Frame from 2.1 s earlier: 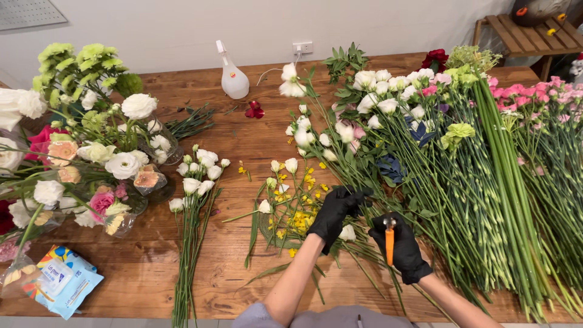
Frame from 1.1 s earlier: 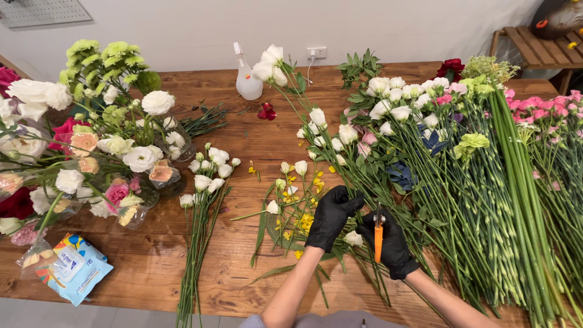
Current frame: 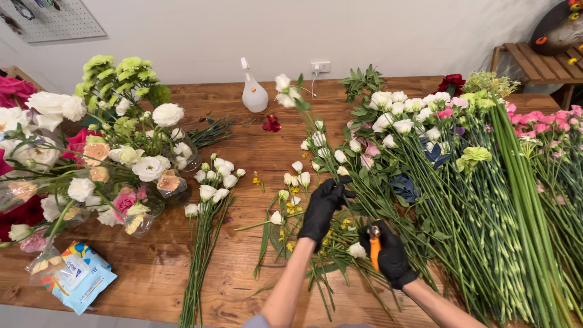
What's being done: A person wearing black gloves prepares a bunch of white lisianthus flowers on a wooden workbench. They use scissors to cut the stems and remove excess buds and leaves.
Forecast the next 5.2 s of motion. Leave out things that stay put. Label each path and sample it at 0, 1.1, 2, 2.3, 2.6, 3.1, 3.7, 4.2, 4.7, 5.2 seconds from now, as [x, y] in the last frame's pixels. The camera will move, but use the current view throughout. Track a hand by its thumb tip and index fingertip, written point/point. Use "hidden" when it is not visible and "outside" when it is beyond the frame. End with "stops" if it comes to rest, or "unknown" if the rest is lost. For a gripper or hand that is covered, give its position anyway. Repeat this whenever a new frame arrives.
orange-handled scissors: [374, 248] [330, 213] [355, 259] [354, 258] [359, 262] [371, 246] [358, 226] [348, 231] [343, 251] [401, 234]
white lisianthus stem with clustered blooms: [330, 173] [301, 185] [236, 141] [247, 152] [252, 158] [291, 173] [300, 213] [302, 222] [262, 240] [201, 237]
left hand: [342, 186]/[350, 185] [298, 201]/[307, 205] [244, 147]/[260, 149] [246, 158]/[270, 157] [251, 162]/[273, 164] [285, 193]/[296, 196] [291, 233]/[297, 231] [305, 236]/[303, 230] [264, 248]/[264, 243] [206, 241]/[200, 245]
right hand: [366, 239]/[366, 228] [322, 195]/[313, 218] [357, 228]/[359, 252] [339, 240]/[343, 265] [346, 249]/[353, 274] [360, 235]/[352, 239] [355, 212]/[336, 228] [346, 212]/[330, 233] [334, 235]/[329, 247] [384, 225]/[384, 229]

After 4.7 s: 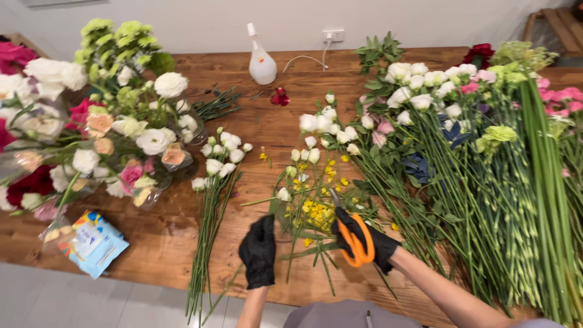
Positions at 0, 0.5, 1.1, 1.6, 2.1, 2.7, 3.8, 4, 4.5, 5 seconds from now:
orange-handled scissors: [351, 233] [411, 217] [406, 203] [420, 211] [396, 228] [393, 227] [393, 226] [395, 231] [344, 242] [352, 243]
white lisianthus stem with clustered blooms: [269, 219] [207, 214] [210, 205] [210, 205] hidden hidden hidden hidden hidden hidden
lisianthus stem with white and cream blooms: hidden hidden [397, 215] [370, 200] [363, 185] [364, 176] [379, 194] [345, 178] [301, 172] [295, 216]
left hand: [271, 226]/[270, 221] [213, 217]/[206, 221] [205, 206]/[187, 199] [361, 204]/[361, 195] [387, 187]/[393, 191] [373, 187]/[384, 183] [376, 196]/[388, 189] [356, 178]/[361, 171] [311, 170]/[318, 178] [303, 222]/[300, 218]
right hand: [342, 217]/[336, 228] [394, 207]/[394, 211] [401, 208]/[411, 192] [417, 207]/[424, 198] [387, 232]/[392, 204] [391, 231]/[392, 205] [386, 227]/[387, 207] [378, 233]/[379, 220] [331, 232]/[329, 229] [336, 235]/[329, 242]

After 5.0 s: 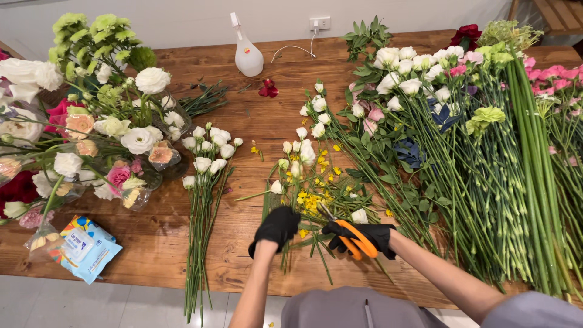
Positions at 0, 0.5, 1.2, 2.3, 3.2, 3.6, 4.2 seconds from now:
orange-handled scissors: [347, 233] [342, 231] [390, 194] [383, 212] [383, 199] [373, 201] [380, 215]
lisianthus stem with white and cream blooms: [290, 210] [295, 214] [304, 209] hidden hidden hidden hidden
leafy lisianthus stem with two white blooms: [362, 166] [362, 166] [362, 166] [336, 166] [338, 162] [329, 158] [311, 158]
left hand: [298, 215]/[294, 211] [313, 224]/[294, 210] [329, 198]/[322, 201] [351, 169]/[362, 174] [357, 179]/[354, 153] [349, 178]/[346, 146] [325, 157]/[330, 152]
right hand: [331, 227]/[325, 233] [326, 236]/[329, 228] [382, 201]/[387, 183] [388, 222]/[386, 197] [367, 210]/[374, 180] [368, 214]/[371, 184] [372, 227]/[377, 194]

